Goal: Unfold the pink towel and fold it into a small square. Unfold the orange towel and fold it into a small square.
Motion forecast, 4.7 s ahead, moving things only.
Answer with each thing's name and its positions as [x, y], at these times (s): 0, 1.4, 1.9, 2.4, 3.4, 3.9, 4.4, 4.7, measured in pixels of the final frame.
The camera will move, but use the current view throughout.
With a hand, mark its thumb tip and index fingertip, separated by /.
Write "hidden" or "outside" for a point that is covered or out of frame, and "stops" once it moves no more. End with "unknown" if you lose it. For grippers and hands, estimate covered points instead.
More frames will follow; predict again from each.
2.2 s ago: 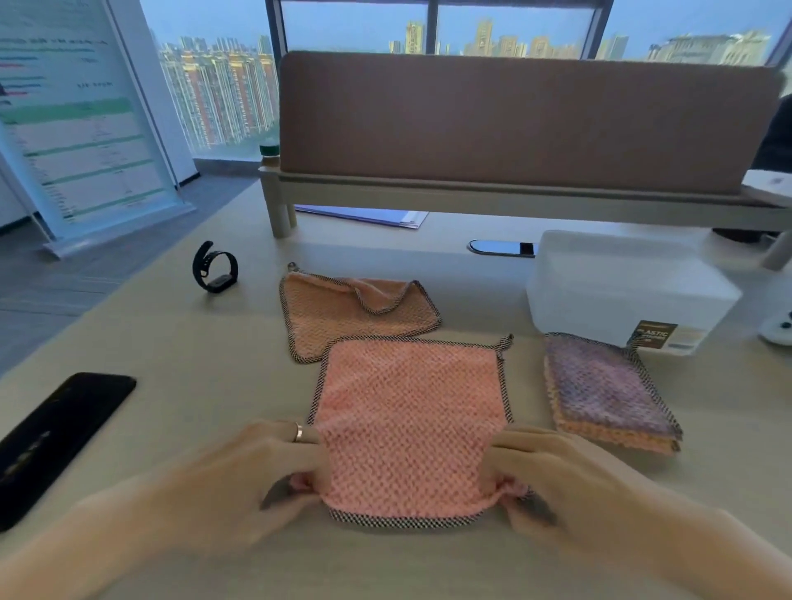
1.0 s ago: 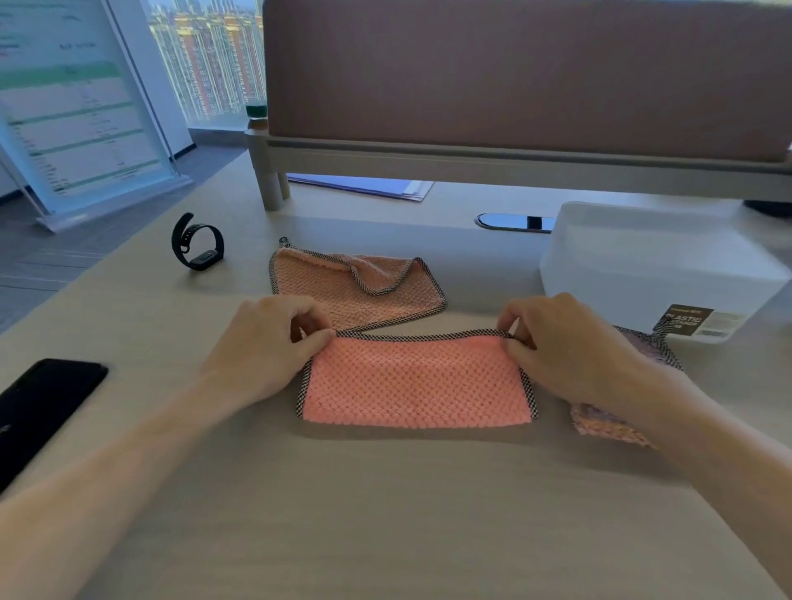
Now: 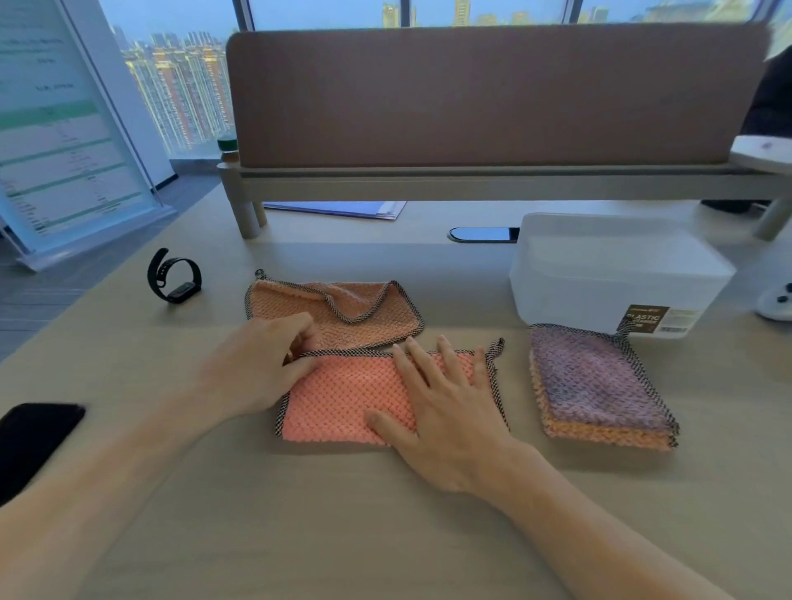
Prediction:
pink towel: [377, 396] [463, 408] [462, 399] [449, 401] [590, 335] [628, 383] [605, 388] [605, 388]
orange towel: [337, 313] [337, 313] [337, 313] [337, 313] [337, 313] [337, 313] [337, 313] [326, 348]
left hand: [318, 358]/[308, 354] [499, 349]/[479, 344] [445, 357]/[450, 326] [436, 378]/[419, 344] [556, 298]/[536, 298] [567, 327]/[535, 301] [442, 332]/[441, 304] [341, 408]/[334, 366]
right hand: [370, 409]/[396, 339] [470, 415]/[494, 368] [503, 435]/[486, 407] [443, 462]/[476, 368] [594, 290]/[636, 249] [651, 348]/[670, 294] [610, 368]/[601, 318] [436, 381]/[421, 334]

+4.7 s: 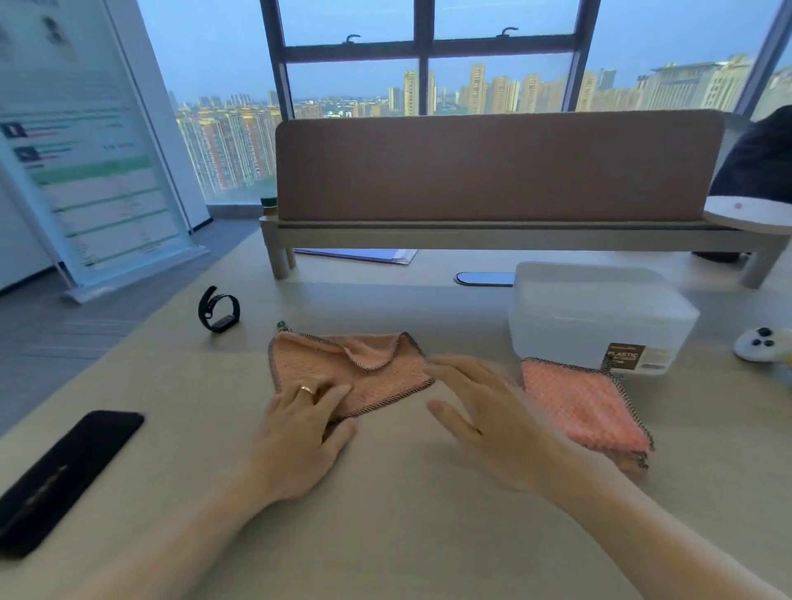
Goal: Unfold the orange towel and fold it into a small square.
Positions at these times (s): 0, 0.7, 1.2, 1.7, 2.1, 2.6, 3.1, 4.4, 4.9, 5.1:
orange towel: [344, 371] [361, 459] [321, 415] [387, 375] [353, 407] [370, 474] [380, 448] [370, 432] [359, 437] [366, 408]
left hand: [355, 422]/[349, 388] [369, 351]/[378, 374] [340, 281]/[369, 281] [275, 317]/[290, 322] [244, 230]/[252, 237] [369, 402]/[363, 365] [376, 381]/[364, 337] [265, 493]/[282, 496] [258, 466]/[270, 470] [290, 368]/[293, 370]
right hand: [432, 397]/[422, 361] [366, 363]/[359, 371] [414, 370]/[379, 352] [467, 342]/[449, 326] [488, 279]/[455, 264] [381, 390]/[400, 345] [387, 381]/[413, 340] [454, 496]/[442, 496] [458, 465]/[448, 469] [447, 363]/[445, 368]

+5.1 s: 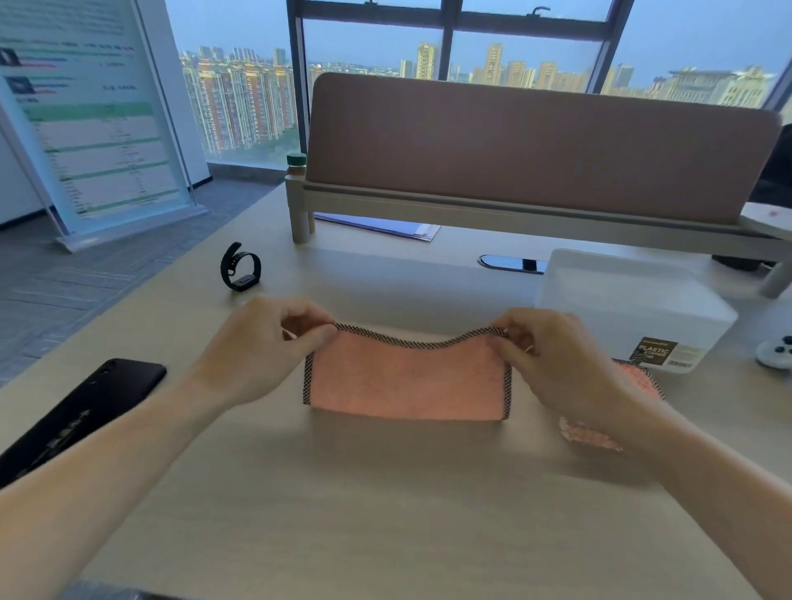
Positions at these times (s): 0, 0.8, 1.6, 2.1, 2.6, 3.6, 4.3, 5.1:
orange towel: [407, 379] [407, 379] [404, 377] [395, 374] [456, 377] [474, 383] [452, 380] [461, 374]
left hand: [332, 331]/[335, 334] [338, 325]/[332, 314] [332, 334]/[315, 310] [365, 357]/[349, 356] [465, 332]/[446, 310] [461, 362]/[465, 339] [445, 367]/[420, 365] [453, 368]/[464, 343]
right hand: [493, 341]/[490, 346] [469, 346]/[476, 321] [433, 368]/[470, 316] [374, 381]/[402, 338] [509, 353]/[492, 336] [483, 391]/[506, 345] [459, 382]/[477, 344] [464, 385]/[478, 344]

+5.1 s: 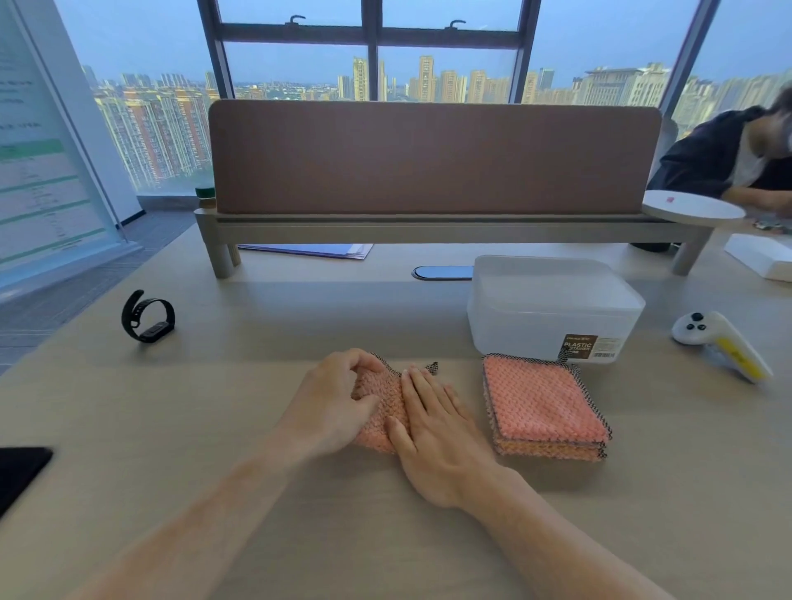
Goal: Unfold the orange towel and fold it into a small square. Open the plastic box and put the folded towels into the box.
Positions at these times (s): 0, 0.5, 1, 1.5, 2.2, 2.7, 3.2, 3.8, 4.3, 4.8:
orange towel: [384, 406] [399, 353] [544, 342] [549, 381] [538, 393] stops
translucent plastic box with hinged lid: [553, 308] [553, 308] [553, 308] [553, 308] [553, 308] [556, 308] [382, 316] [381, 373] [381, 386] [385, 383]
left hand: [379, 398]/[388, 369] [382, 351]/[404, 318] [523, 347]/[520, 309] [533, 387]/[514, 343] [538, 397]/[521, 352] [495, 283]/[521, 295] [300, 306]/[335, 298] [276, 358]/[311, 327] [270, 256]/[302, 248] [311, 284]/[324, 281]
right hand: [392, 415]/[406, 367] [418, 346]/[435, 321] [565, 344]/[554, 314] [567, 384]/[557, 349] [566, 403]/[543, 358] [641, 276]/[611, 291] [449, 279]/[436, 303] [477, 356]/[457, 337] [486, 254]/[449, 257] [449, 280]/[429, 293]

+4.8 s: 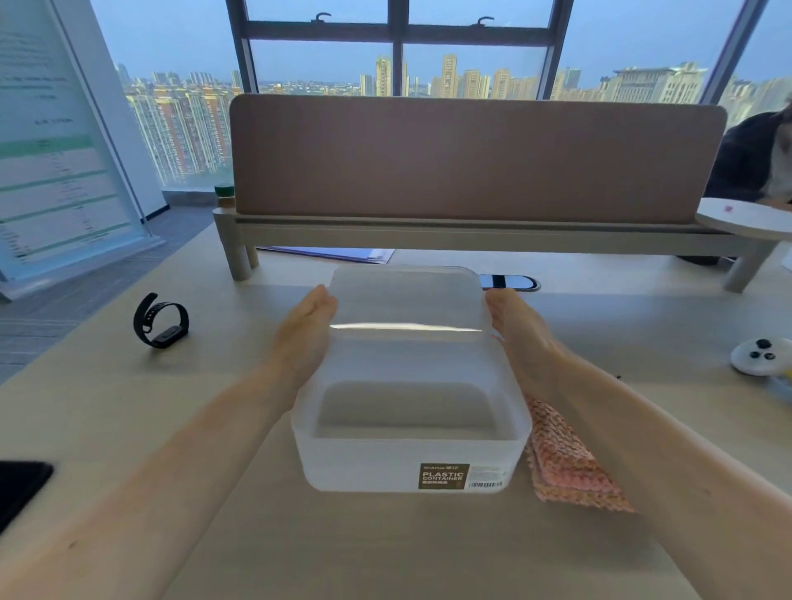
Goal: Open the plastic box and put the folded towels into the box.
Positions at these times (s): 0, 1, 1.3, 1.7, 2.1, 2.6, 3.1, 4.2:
pink towel: [575, 478] hidden hidden [601, 470] [617, 474] [581, 372] [396, 414] hidden
orange towel: [559, 439] [559, 439] [559, 439] [597, 418] [618, 414] [606, 307] [402, 365] [400, 397]
stack of folded towels with purple towel: [578, 494] [578, 494] [578, 494] [614, 498] [629, 496] [621, 400] [397, 425] [399, 423]
left hand: [331, 295]/[346, 291] [640, 496]/[624, 430] [592, 421]/[547, 377] [621, 420]/[556, 405] [629, 398]/[571, 335] [562, 272]/[539, 233] [380, 334]/[352, 295] [377, 414]/[393, 350]
right hand: [484, 296]/[460, 309] [591, 404]/[590, 372] [604, 405]/[592, 380] [616, 416]/[605, 377] [625, 415]/[614, 375] [638, 291]/[584, 295] [410, 364]/[434, 331] [463, 443]/[439, 383]

